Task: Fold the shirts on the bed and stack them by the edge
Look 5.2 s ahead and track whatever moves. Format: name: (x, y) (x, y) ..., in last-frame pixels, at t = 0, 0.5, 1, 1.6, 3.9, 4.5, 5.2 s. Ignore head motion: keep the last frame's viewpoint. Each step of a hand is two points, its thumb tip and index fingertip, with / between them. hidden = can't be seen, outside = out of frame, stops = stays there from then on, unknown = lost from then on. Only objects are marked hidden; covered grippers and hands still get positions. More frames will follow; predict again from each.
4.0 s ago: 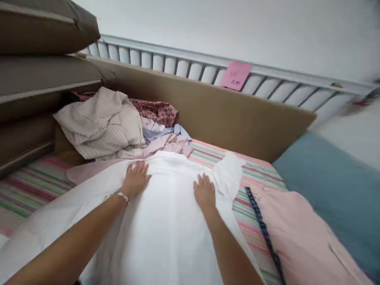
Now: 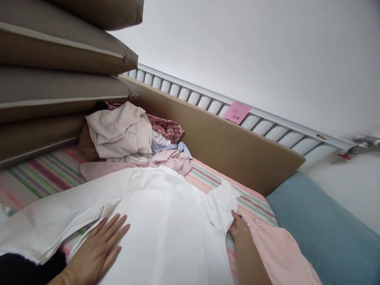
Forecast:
white long-sleeved shirt: (159, 234) (141, 244) (144, 264) (146, 264) (141, 256) (144, 242) (164, 235)
left hand: (118, 246)/(130, 227) (120, 245)/(130, 226) (120, 243)/(129, 225) outside/(172, 279) (179, 249)/(183, 245) (155, 187)/(154, 189) (213, 192)/(204, 185)
right hand: (231, 207)/(232, 208) (165, 225)/(164, 212) outside outside unknown

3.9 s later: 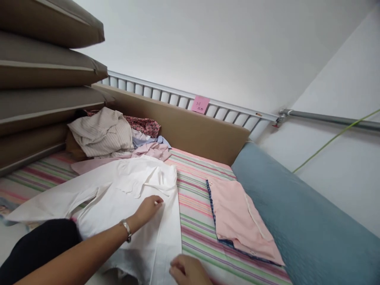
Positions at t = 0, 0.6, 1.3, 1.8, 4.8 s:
white long-sleeved shirt: (132, 212) (133, 205) (147, 198) (150, 199) hidden
left hand: (159, 203)/(162, 201) (138, 169)/(137, 172) (185, 167)/(179, 164) (176, 169)/(174, 170) unknown

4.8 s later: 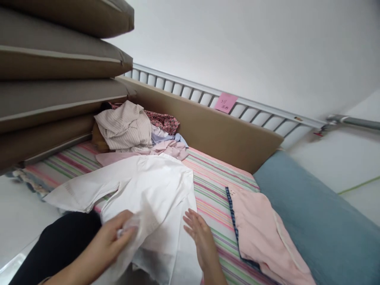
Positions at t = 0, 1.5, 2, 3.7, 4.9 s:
white long-sleeved shirt: hidden (154, 218) (157, 209) (136, 212) (142, 225)

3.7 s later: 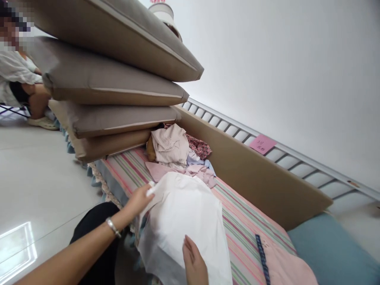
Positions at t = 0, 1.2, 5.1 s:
white long-sleeved shirt: (185, 226) (192, 240) hidden
left hand: (153, 195)/(155, 190) (144, 241)/(145, 237) unknown
right hand: (188, 245)/(186, 237) (197, 169)/(198, 167) (232, 264)/(234, 260)

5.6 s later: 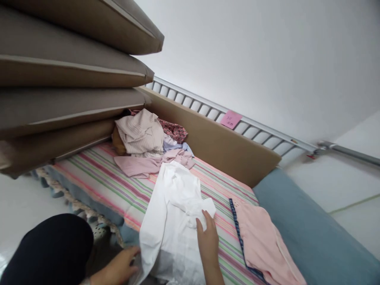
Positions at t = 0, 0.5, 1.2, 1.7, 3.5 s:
white long-sleeved shirt: (177, 222) (179, 228) (179, 236) (179, 241) (177, 228)
left hand: (134, 273)/(143, 261) (139, 263)/(144, 249) (148, 275)/(152, 284) outside (138, 280)/outside
right hand: (197, 219)/(200, 212) (151, 284)/(156, 272) outside outside (183, 250)/(181, 246)

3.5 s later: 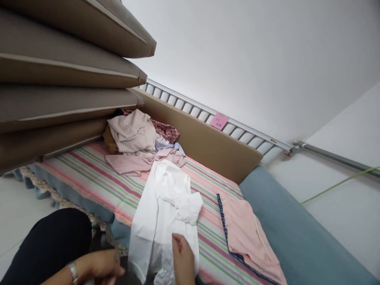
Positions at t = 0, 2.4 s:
white long-sleeved shirt: (166, 220) (167, 210)
left hand: (127, 269)/outside (162, 184)/(162, 176)
right hand: (172, 240)/(170, 237) (166, 240)/(166, 228)

